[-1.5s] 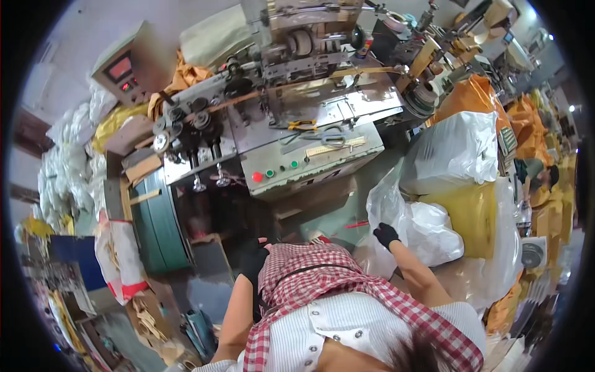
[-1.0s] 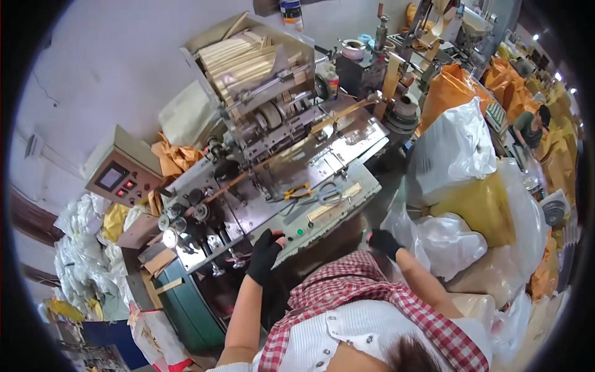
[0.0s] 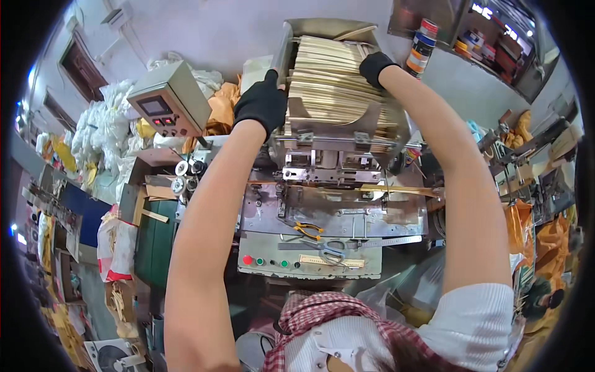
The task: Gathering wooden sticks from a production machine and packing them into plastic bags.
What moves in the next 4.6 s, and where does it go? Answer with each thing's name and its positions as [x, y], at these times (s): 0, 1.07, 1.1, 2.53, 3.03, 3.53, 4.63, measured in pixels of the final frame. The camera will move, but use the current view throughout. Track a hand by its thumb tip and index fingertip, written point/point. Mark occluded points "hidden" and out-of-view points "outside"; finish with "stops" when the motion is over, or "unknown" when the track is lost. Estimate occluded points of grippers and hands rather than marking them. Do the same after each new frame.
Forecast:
pale wooden stick: hidden [373, 54] [376, 41] hidden hidden hidden hidden
left hand: [282, 88]/[273, 70] [282, 96]/[272, 79] [281, 96]/[271, 78] [285, 94]/[279, 70] [290, 92]/[282, 65] [282, 99]/[274, 73] [263, 93]/[261, 67]
right hand: [372, 77]/[372, 75] [401, 34]/[398, 30] [396, 31]/[392, 26] [339, 63]/[343, 61] [374, 43]/[377, 42] [346, 27]/[349, 35] [366, 113]/[362, 102]

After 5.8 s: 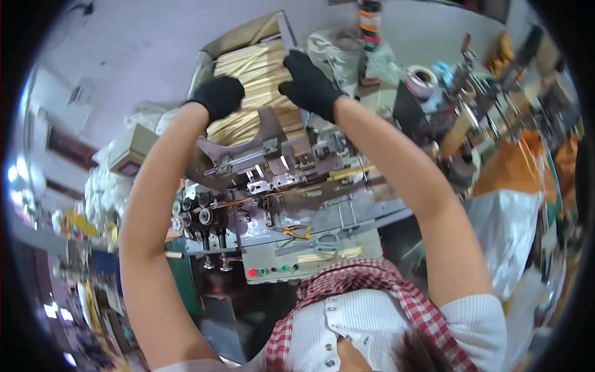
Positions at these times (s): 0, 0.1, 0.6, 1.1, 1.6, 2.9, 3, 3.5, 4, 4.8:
small bunch of wooden sticks: hidden hidden hidden hidden hidden hidden hidden hidden [271, 52] [258, 78]
left hand: [241, 104]/[239, 102] [242, 113]/[240, 113] [281, 94]/[272, 101] [280, 88]/[277, 90] [284, 89]/[282, 80] [295, 92]/[297, 93] [299, 88]/[295, 91] [299, 93]/[299, 92] [243, 28]/[253, 21] [282, 90]/[286, 88]
right hand: [287, 86]/[287, 66] [288, 98]/[286, 76] [321, 118]/[305, 98] [341, 127]/[337, 119] [339, 131]/[334, 121] [347, 133]/[336, 124] [346, 133]/[335, 123] [344, 131]/[333, 120] [347, 131]/[335, 118] [345, 133]/[338, 124]

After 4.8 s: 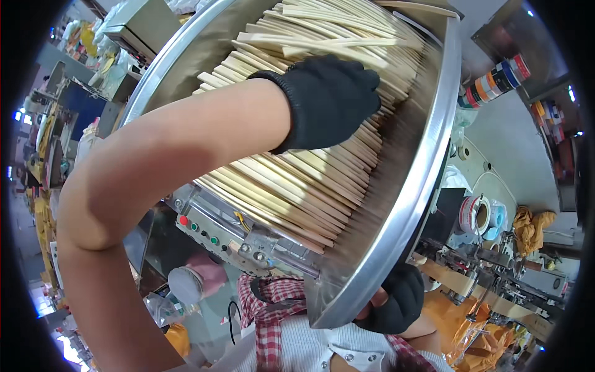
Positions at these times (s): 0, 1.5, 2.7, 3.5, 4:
small bunch of wooden sticks: hidden hidden hidden [395, 62] [288, 96]
left hand: [350, 115]/[357, 113] [337, 146]/[341, 139] [360, 135]/[367, 129] outside [339, 75]/outside
right hand: [359, 296]/[364, 276] [360, 300]/[359, 283] [359, 294]/[357, 282] [345, 305]/[356, 284] [339, 303]/[353, 280]

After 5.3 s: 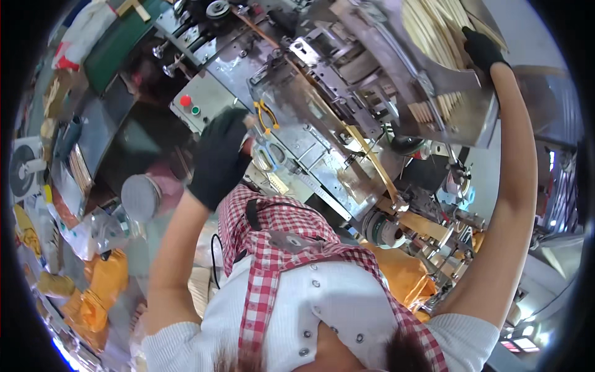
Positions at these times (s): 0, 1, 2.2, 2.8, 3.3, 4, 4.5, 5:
left hand: [247, 139]/[253, 117] [284, 181]/[281, 169] [384, 6]/outside [394, 15]/[444, 2] [435, 19]/[488, 25] [405, 4]/[471, 19] [414, 12]/[469, 16] [416, 16]/[468, 21]
right hand: [464, 42]/[461, 27] [444, 49]/[449, 25] [449, 47]/[452, 32] [409, 35]/[399, 28] [441, 45]/[435, 40] [461, 95]/[451, 78] [460, 95]/[457, 90] [441, 81]/[440, 80]

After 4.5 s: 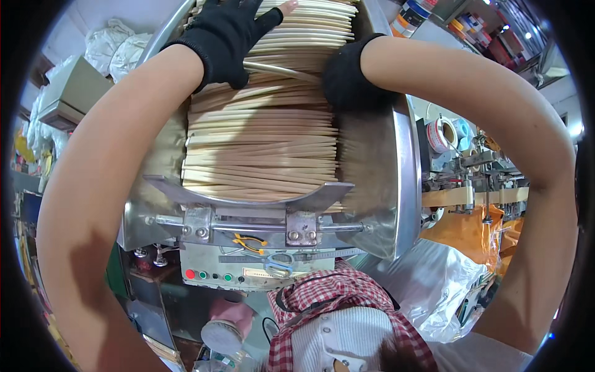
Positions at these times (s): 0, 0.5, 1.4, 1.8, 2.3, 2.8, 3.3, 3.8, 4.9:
pair of wooden sticks: hidden hidden [348, 91] [383, 32] hidden hidden hidden hidden hidden
left hand: [244, 80]/[290, 4] [254, 74]/[298, 5] [241, 77]/[294, 13] [257, 75]/[288, 15] [251, 27]/[251, 8] [134, 257]/[125, 251] [264, 311]/[260, 306] [256, 315]/[249, 309] [269, 324]/[259, 317]
right hand: [367, 98]/[361, 91] [339, 98]/[339, 95] [358, 71]/[355, 64] outside [297, 128]/[273, 57] [295, 82]/[279, 57] [370, 60]/[357, 39] [364, 158]/[364, 149] [355, 150]/[360, 146]

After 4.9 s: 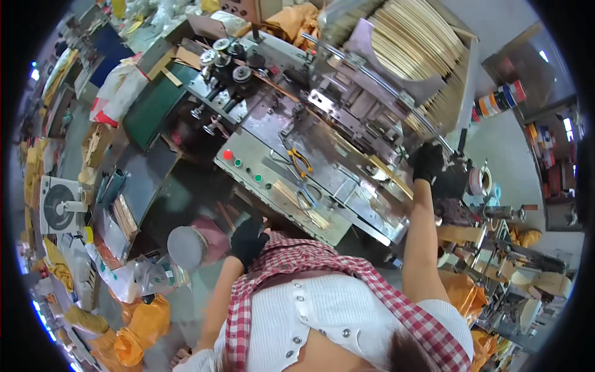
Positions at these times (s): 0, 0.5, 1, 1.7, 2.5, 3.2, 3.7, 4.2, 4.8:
left hand: [267, 233]/[263, 222] [263, 231]/[258, 217] [246, 238]/[241, 226] [253, 242]/[247, 230] [275, 234]/[272, 220] [274, 231]/[272, 217] [268, 235]/[263, 220] [256, 246]/[250, 235] [250, 252]/[243, 239]
right hand: [422, 146]/[425, 147] [429, 146]/[432, 147] [425, 144]/[425, 141] [427, 148]/[429, 155] [428, 153]/[430, 155] [427, 152]/[429, 154] [432, 150]/[434, 154] [436, 148]/[436, 149] [373, 164]/[373, 161]

